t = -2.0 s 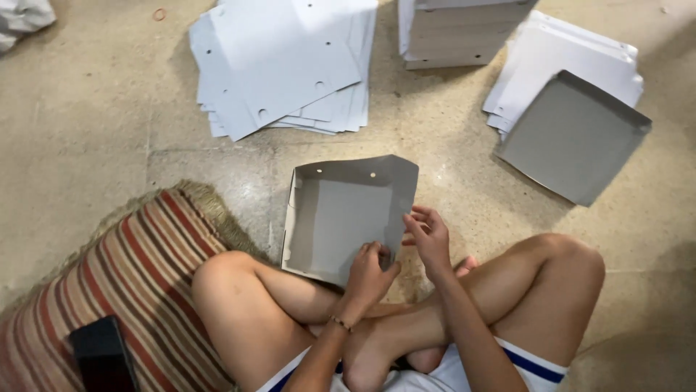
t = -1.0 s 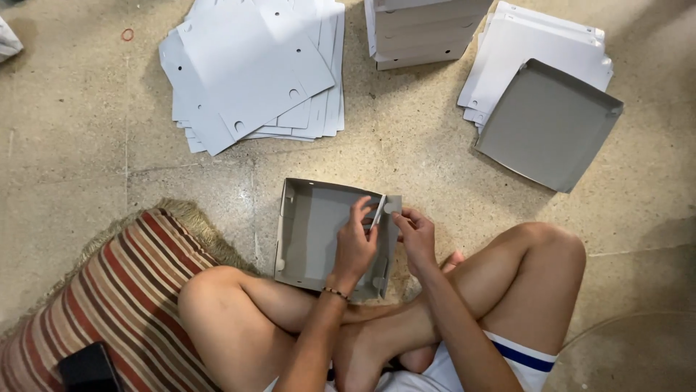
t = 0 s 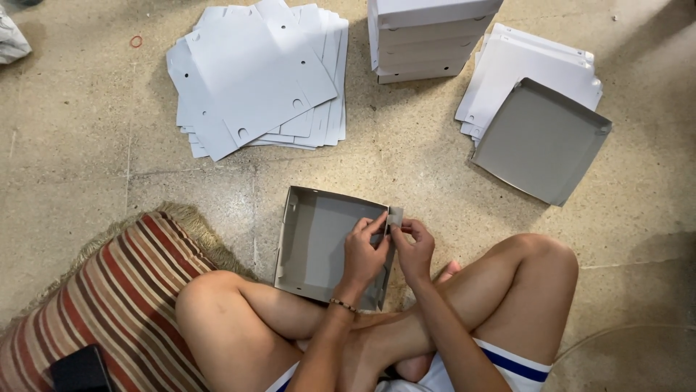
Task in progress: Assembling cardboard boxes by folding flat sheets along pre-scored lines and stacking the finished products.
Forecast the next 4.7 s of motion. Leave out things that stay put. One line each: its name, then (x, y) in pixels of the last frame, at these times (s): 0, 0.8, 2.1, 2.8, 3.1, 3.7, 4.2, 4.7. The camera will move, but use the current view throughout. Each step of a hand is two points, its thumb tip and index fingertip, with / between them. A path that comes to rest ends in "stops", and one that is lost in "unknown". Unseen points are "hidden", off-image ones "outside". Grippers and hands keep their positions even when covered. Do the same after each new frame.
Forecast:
grey cardboard box base: (332, 246) (331, 244) (335, 240) (342, 233) (345, 225) (340, 215) (341, 256) (341, 256)
folded white box lid with grey inside: (542, 142) (542, 142) (542, 142) (542, 142) (542, 142) (542, 142) (547, 138) (376, 227)
left hand: (387, 237)/(386, 212) (391, 233)/(390, 219) (394, 235)/(391, 226) (404, 233)/(405, 211) (405, 233)/(407, 212) (288, 256)/(279, 235) (295, 253)/(265, 231) (296, 280)/(299, 252)
right hand: (394, 225)/(394, 225) (395, 225)/(395, 226) (395, 226)/(396, 229) (410, 232)/(402, 218) (410, 229)/(408, 218) (442, 188)/(450, 174) (540, 167)/(537, 162) (459, 206)/(446, 201)

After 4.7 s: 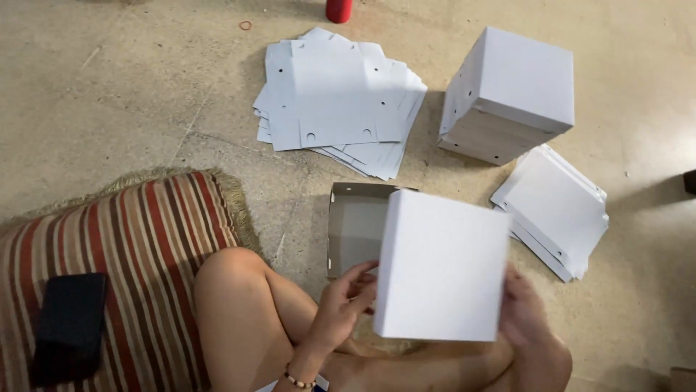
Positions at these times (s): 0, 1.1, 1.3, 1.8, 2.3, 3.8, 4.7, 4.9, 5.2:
folded white box lid with grey inside: (444, 267) (377, 226) (381, 227) (393, 226) (392, 225) (393, 221) (395, 264) stops
left hand: (376, 286)/(376, 262) (342, 249)/(322, 240) (345, 258)/(325, 243) (349, 261)/(330, 242) (345, 260)/(329, 241) (371, 182)/(358, 170) (356, 217)/(348, 219) stops
right hand: (513, 276)/(499, 268) (424, 228)/(436, 233) (421, 258)/(429, 272) (430, 266)/(430, 279) (428, 265)/(428, 274) (433, 194)/(433, 193) (427, 225)/(424, 218) stops

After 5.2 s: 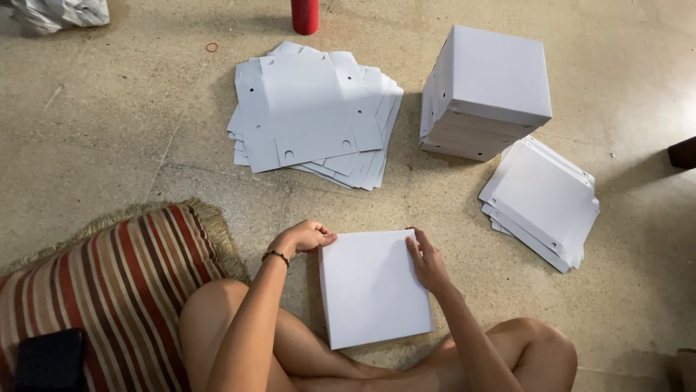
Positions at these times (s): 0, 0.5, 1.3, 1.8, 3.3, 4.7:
folded white box lid with grey inside: (376, 287) (375, 284) (377, 290) (376, 290) (382, 293) (390, 294)
left hand: (334, 237)/(328, 240) (335, 238)/(329, 236) (338, 239)/(327, 249) (336, 242)/(328, 249) (336, 242)/(333, 232) (361, 287)/(345, 279)
right hand: (406, 239)/(404, 231) (404, 240)/(404, 231) (409, 244)/(406, 235) (409, 244)/(407, 235) (338, 242)/(339, 235) (431, 298)/(432, 300)

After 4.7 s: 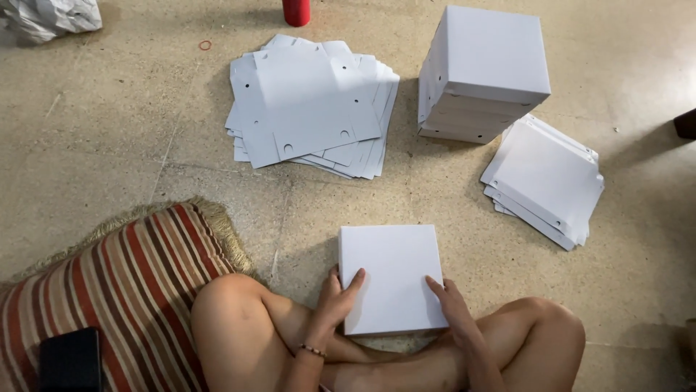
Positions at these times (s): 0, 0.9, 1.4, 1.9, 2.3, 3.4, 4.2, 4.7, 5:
grey cardboard box base: hidden (527, 71) (505, 64) (508, 72) stops
folded white box lid with grey inside: (391, 278) outside (526, 4) (526, 20) stops
white and grey cardboard lid sheet: (547, 177) (547, 177) (547, 177) (547, 177) (577, 172) (564, 169) (576, 188) (491, 198) (387, 245)
left hand: (361, 271)/(346, 266) (369, 277)/(333, 239) (371, 279)/(332, 241) (369, 287)/(330, 249) (433, 255)/(411, 226) (513, 187)/(494, 174) (512, 243)/(515, 209) (345, 264)/(353, 255) (346, 280)/(333, 263)
right hand: (431, 280)/(434, 282) (614, 31)/(596, 44) (591, 24)/(573, 46) (580, 180)/(591, 190) (581, 218)/(600, 238) (564, 226)/(578, 234) (597, 225)/(604, 238) (453, 261)/(456, 251) (359, 293)/(355, 291)

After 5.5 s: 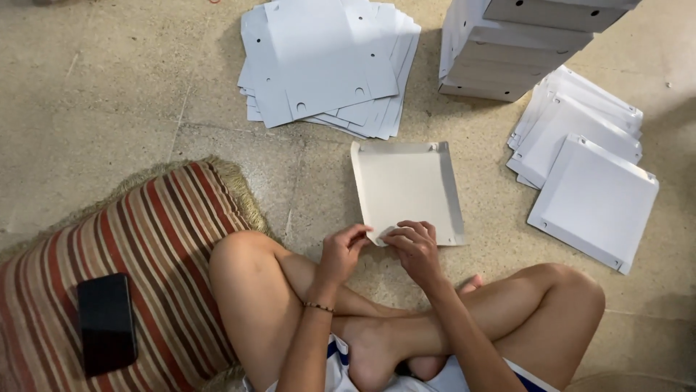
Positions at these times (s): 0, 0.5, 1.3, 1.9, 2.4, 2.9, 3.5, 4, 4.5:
left hand: (366, 240)/(371, 228) (385, 243)/(383, 244) (391, 244)/(393, 239) stops
right hand: (389, 242)/(383, 242) (403, 251)/(394, 256) (396, 248)/(391, 253) stops

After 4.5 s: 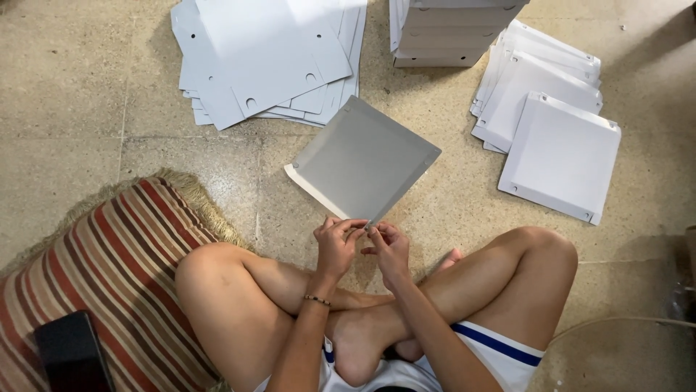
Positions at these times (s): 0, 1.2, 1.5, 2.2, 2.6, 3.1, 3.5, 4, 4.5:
white and grey cardboard lid sheet: (363, 161) (351, 167) (330, 186) (315, 199) (315, 200) (315, 201) (313, 203) (315, 202) (319, 205)
left hand: (363, 230)/(366, 225) (350, 241)/(357, 238) (312, 252)/(317, 252) (399, 210)/(392, 210) (382, 214)/(386, 213) (380, 218)/(381, 218) (376, 216)/(379, 217) (378, 218)/(381, 219) (380, 224)/(386, 221)
right hand: (371, 227)/(368, 230) (361, 244)/(350, 237) (392, 220)/(401, 217) (387, 230)/(386, 229) (386, 227)/(394, 220) (383, 225)/(397, 218) (382, 224)/(396, 218) (382, 224)/(396, 220) (387, 224)/(401, 224)

